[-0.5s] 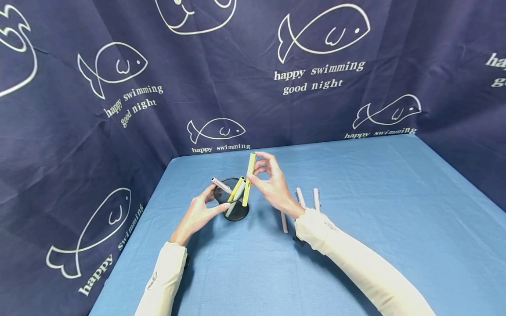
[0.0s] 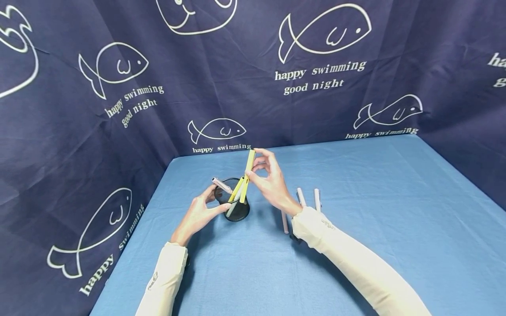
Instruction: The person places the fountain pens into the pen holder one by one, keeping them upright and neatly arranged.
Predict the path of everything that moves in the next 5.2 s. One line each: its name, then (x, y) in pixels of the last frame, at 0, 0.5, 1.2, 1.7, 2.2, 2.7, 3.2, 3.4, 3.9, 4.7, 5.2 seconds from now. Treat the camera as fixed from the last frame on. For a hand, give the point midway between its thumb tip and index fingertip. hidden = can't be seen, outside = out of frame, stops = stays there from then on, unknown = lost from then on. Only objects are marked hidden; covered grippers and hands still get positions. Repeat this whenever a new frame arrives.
yellow fountain pen: (247, 176) (245, 174) (243, 173) (242, 173) (238, 175) (236, 177) (230, 196) stops
right hand: (255, 161) (254, 159) (253, 158) (249, 159) (245, 162) (241, 163) (248, 161) (259, 160) (270, 162) (285, 167) (294, 168)

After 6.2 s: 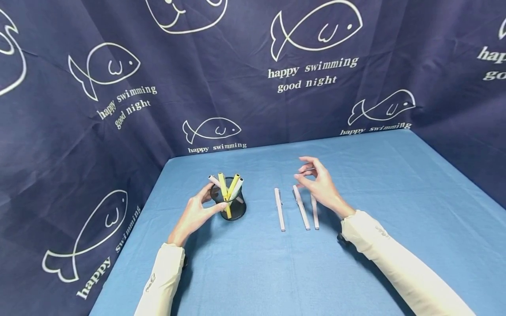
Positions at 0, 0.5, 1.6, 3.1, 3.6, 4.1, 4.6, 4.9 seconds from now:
right hand: (302, 167) (307, 168) (319, 176) (321, 188) (320, 191) (318, 192) stops

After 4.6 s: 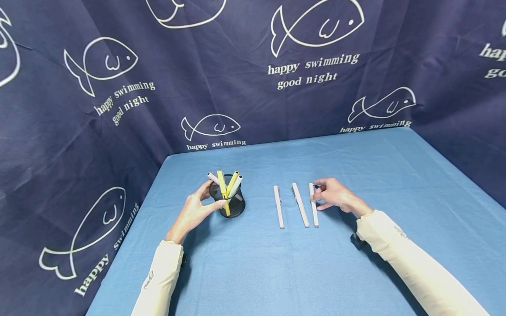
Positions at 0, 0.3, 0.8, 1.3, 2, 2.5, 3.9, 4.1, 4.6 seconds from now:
pale pink fountain pen: (314, 205) (314, 205) (314, 204) (316, 203) (313, 199) (308, 192) (298, 183) (297, 181) (290, 179)
right hand: (317, 192) (316, 192) (317, 193) (319, 191) (317, 186) (313, 178) (305, 169) (303, 168) (296, 167)

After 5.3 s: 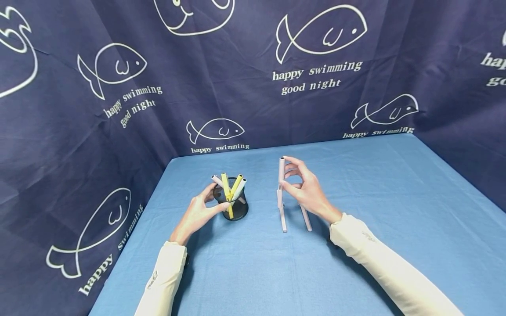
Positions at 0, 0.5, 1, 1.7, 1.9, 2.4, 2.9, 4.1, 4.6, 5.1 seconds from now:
pale pink fountain pen: (281, 182) (274, 180) (267, 180) (257, 180) (254, 180) (248, 182) (243, 179) (235, 173) (234, 175) (230, 195)

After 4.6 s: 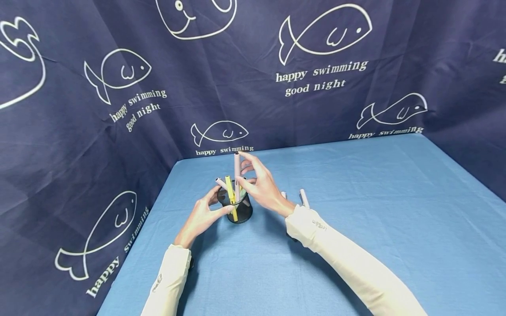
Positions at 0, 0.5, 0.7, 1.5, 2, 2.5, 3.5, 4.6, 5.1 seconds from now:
pale pink fountain pen: (237, 177) (233, 197) stops
right hand: (242, 165) (246, 166) (252, 164) (268, 167) (275, 170) (282, 171) (297, 173) (305, 176) (308, 180)

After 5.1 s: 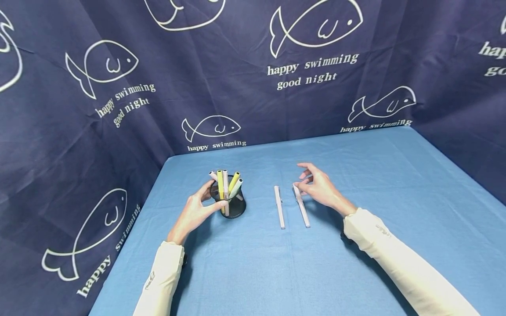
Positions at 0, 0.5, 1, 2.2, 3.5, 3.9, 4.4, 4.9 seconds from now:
right hand: (301, 175) (303, 179) (305, 184) (302, 188) (301, 191) (302, 191) (303, 189) (301, 183)

